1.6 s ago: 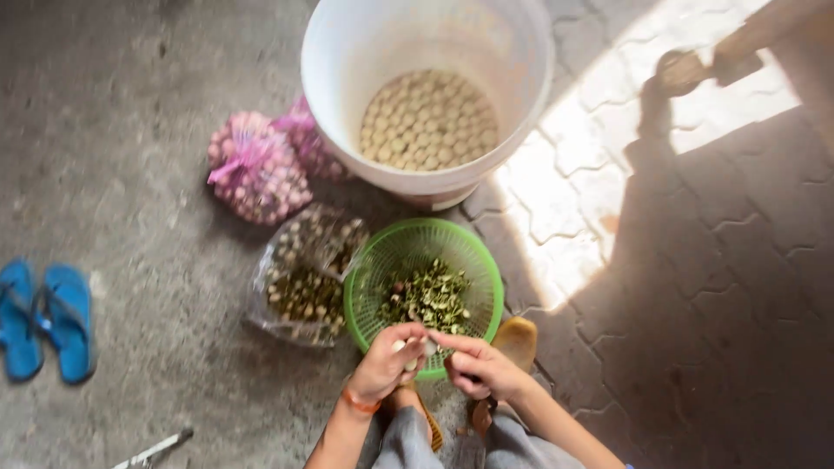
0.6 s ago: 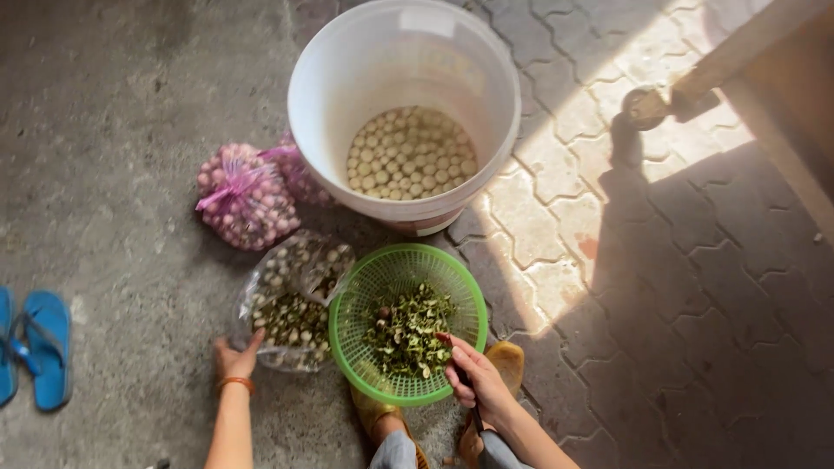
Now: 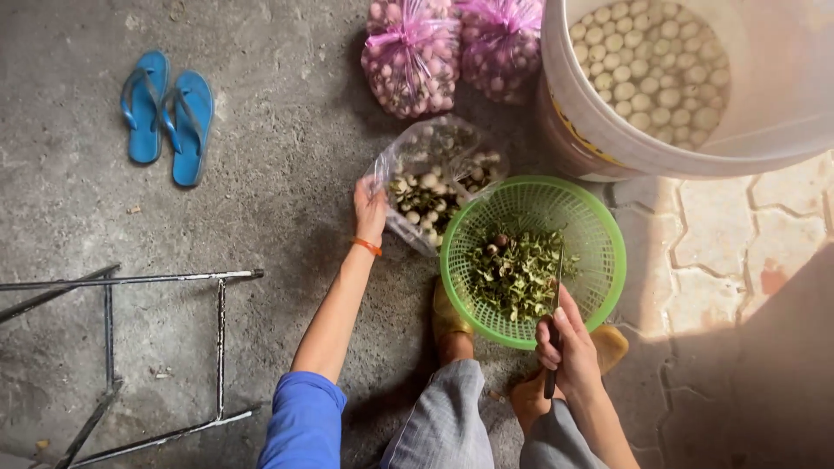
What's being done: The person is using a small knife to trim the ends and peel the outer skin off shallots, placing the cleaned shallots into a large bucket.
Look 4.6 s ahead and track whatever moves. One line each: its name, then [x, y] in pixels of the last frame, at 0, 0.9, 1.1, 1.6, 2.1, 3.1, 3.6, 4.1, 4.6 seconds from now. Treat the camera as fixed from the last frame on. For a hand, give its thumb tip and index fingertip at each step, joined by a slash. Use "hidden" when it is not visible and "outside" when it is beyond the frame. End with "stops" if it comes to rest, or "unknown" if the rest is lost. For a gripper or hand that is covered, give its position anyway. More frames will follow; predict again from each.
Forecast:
small knife with dark handle: [555, 319] [544, 312] [544, 312] [525, 324] [524, 311] [537, 326] [538, 315] [551, 343] [523, 317]
handful of small white shallots: hidden hidden hidden [493, 274] [507, 299] [523, 299] [518, 300] [492, 281] [468, 264]
left hand: [383, 189]/[377, 178] [423, 181]/[423, 172] [419, 190]/[420, 180] [491, 280]/[490, 260] [505, 306]/[507, 287] [517, 307]/[522, 284] [524, 313]/[529, 293] [418, 220]/[414, 205] [468, 258]/[470, 245]
right hand: [557, 313]/[558, 282] [543, 301]/[545, 272] [544, 307]/[543, 273] [529, 316]/[525, 270] [528, 323]/[524, 285] [535, 337]/[538, 287] [541, 330]/[536, 297] [547, 318]/[545, 282] [527, 323]/[529, 277]

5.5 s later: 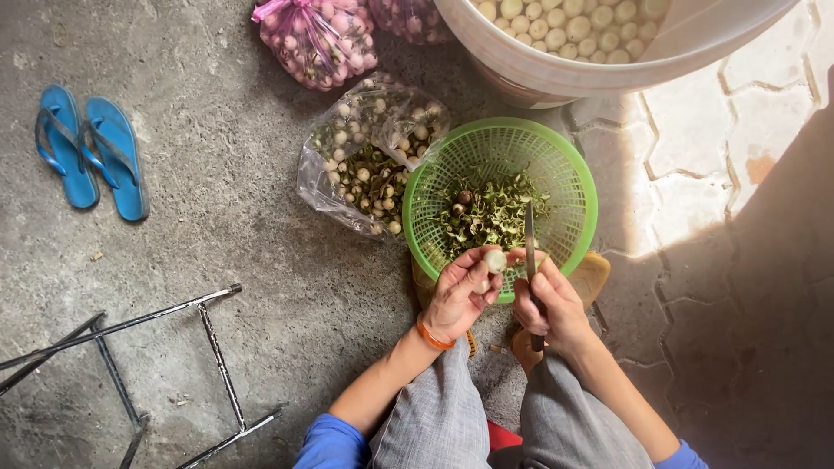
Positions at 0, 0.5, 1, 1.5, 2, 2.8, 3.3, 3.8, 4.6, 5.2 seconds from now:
small knife with dark handle: [532, 276] [522, 275] [518, 289] [485, 288] [503, 285] [517, 295] [516, 296] [519, 297] [514, 281] [512, 280]
handful of small white shallots: [491, 266] [422, 252] [357, 182] [467, 265] [476, 270] [474, 275] [475, 275] [482, 281] [427, 261] [368, 211]
left hand: [486, 264]/[498, 249] [417, 236]/[430, 227] [367, 180]/[363, 173] [469, 268]/[471, 246] [495, 277]/[493, 258] [498, 283]/[492, 257] [490, 277]/[489, 259] [481, 266]/[491, 261] [446, 254]/[440, 244] [387, 206]/[378, 202]
right hand: [532, 280]/[515, 254] [523, 276]/[514, 236] [512, 269]/[508, 229] [490, 300]/[483, 250] [505, 300]/[504, 267] [521, 292]/[503, 260] [520, 292]/[500, 260] [517, 293]/[499, 260] [514, 284]/[503, 239] [511, 277]/[503, 242]

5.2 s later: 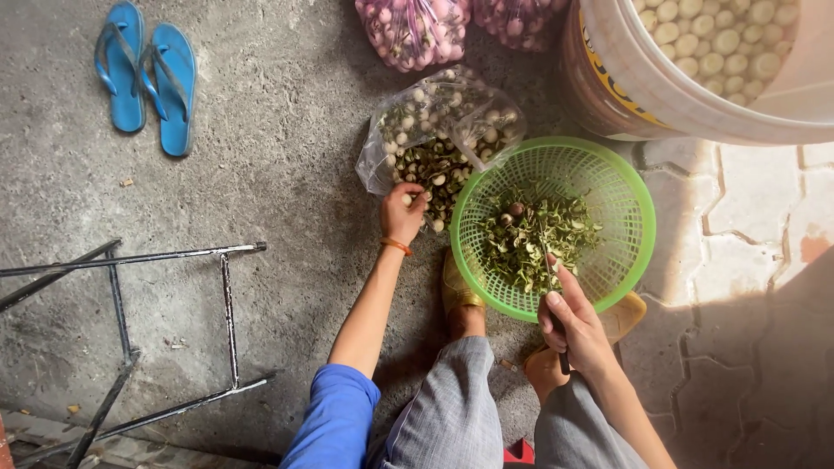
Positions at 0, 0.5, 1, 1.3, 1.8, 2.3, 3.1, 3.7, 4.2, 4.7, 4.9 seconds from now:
small knife with dark handle: [553, 297] [521, 297] [530, 291] [562, 308] [561, 292] [558, 286] [533, 296] [542, 297] [560, 307] [566, 313] [561, 318]
handful of small white shallots: [412, 198] [501, 276] [517, 291] [519, 291] [497, 285] [504, 282] [515, 277] [514, 295] [529, 290] [532, 302] [537, 295]
left hand: [432, 197]/[423, 191] [510, 282]/[514, 263] [523, 286]/[528, 272] [525, 274]/[535, 265] [499, 266]/[511, 261] [424, 190]/[420, 183] [520, 278]/[532, 256] [523, 287]/[533, 278] [562, 305]/[557, 288] [550, 287]/[552, 290] [567, 310]/[562, 294]
right hand: [554, 294]/[550, 258] [522, 310]/[523, 259] [533, 306]/[537, 283] [557, 310]/[549, 269] [568, 288]/[562, 250] [558, 269]/[562, 257] [534, 303]/[538, 254] [545, 310]/[537, 283] [564, 312]/[562, 287] [572, 318]/[557, 300] [564, 316]/[554, 294]

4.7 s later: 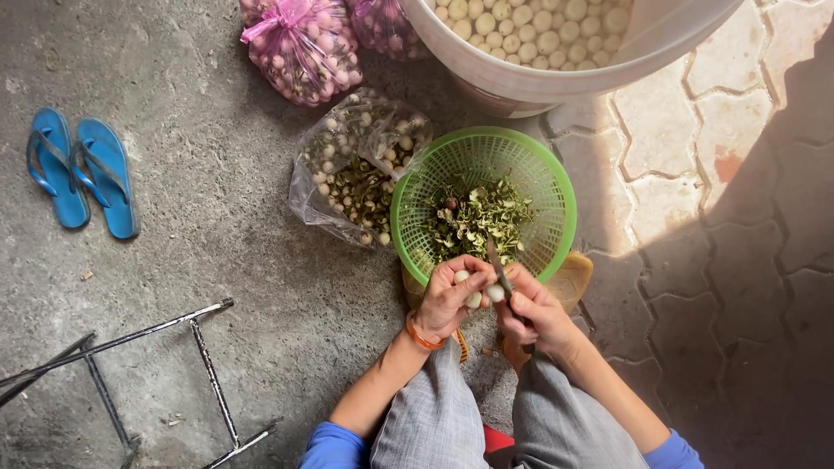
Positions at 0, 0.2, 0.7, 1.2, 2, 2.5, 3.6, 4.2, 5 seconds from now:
small knife with dark handle: [508, 292] [508, 298] [525, 294] [506, 299] [534, 296] [520, 293] [492, 302] [505, 298] [494, 305]
handful of small white shallots: hidden hidden hidden hidden hidden hidden [458, 256] [492, 277] [473, 263]
left hand: [487, 271]/[492, 273] [503, 289]/[499, 275] [507, 299]/[513, 286] [491, 293]/[486, 265] [377, 189]/[381, 181] [384, 232]/[382, 225] [458, 259]/[454, 244] [491, 277]/[493, 265] [471, 266]/[468, 256]
right hand: [514, 295]/[498, 282] [510, 295]/[497, 276] [536, 293]/[511, 274] [509, 300]/[489, 270] [528, 269]/[526, 232] [510, 267]/[504, 236] [490, 294]/[480, 251] [508, 291]/[499, 271] [499, 298]/[485, 258]

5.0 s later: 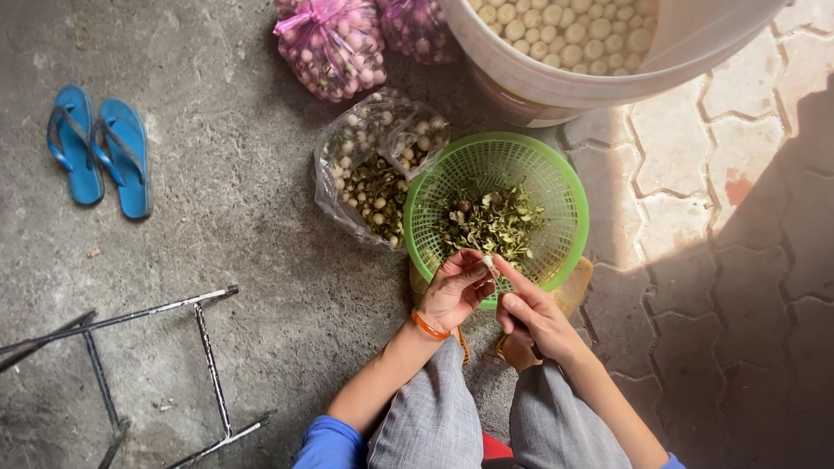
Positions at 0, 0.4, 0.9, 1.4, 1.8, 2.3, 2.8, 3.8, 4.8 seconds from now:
small knife with dark handle: [507, 305] [523, 283] [493, 282] [487, 308] [531, 295] [525, 304] [513, 304] [503, 299] [536, 314]
handful of small white shallots: [486, 264] [398, 238] [401, 227] [462, 288] [492, 288] hidden hidden [485, 271] [456, 271]
left hand: [484, 267]/[481, 257] [411, 238]/[407, 226] [412, 235]/[403, 213] [474, 298]/[481, 280] [491, 291]/[500, 282] [420, 244]/[421, 238] [379, 228]/[378, 216] [498, 288]/[494, 262] [457, 259]/[466, 251]
right hand: [512, 298]/[500, 259] [525, 279]/[520, 242] [496, 291]/[485, 252] [488, 318]/[475, 280] [532, 304]/[511, 275] [514, 287]/[518, 243] [500, 281]/[499, 248] [502, 310]/[499, 259] [529, 288]/[541, 243]

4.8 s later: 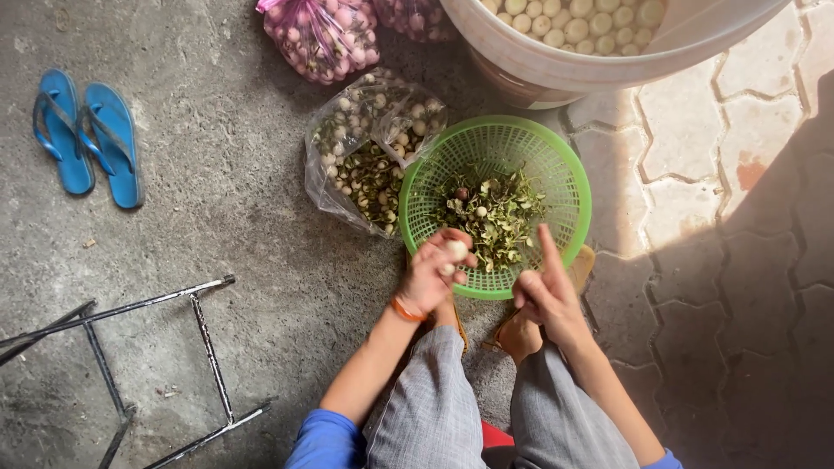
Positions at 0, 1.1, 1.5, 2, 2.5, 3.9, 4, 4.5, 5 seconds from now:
small knife with dark handle: [534, 300] [501, 284] [504, 288] [535, 286] [527, 282] [463, 284] [467, 286] [488, 289] [529, 280]
handful of small white shallots: [452, 255] [474, 268] [479, 279] [490, 274] [476, 270] [401, 251] [424, 264] [454, 281] [481, 273]
left hand: [453, 243]/[463, 234] [493, 274]/[494, 258] [498, 283]/[499, 278] [507, 282]/[509, 272] [490, 275]/[496, 261] [422, 249]/[428, 231] [445, 267]/[451, 254] [485, 282]/[492, 276] [502, 277]/[507, 270]
right hand: [527, 273]/[541, 226] [501, 294]/[497, 245] [510, 302]/[501, 270] [541, 294]/[515, 265] [532, 283]/[516, 249] [471, 297]/[459, 247] [470, 299]/[459, 246] [492, 302]/[485, 278] [534, 287]/[513, 252]

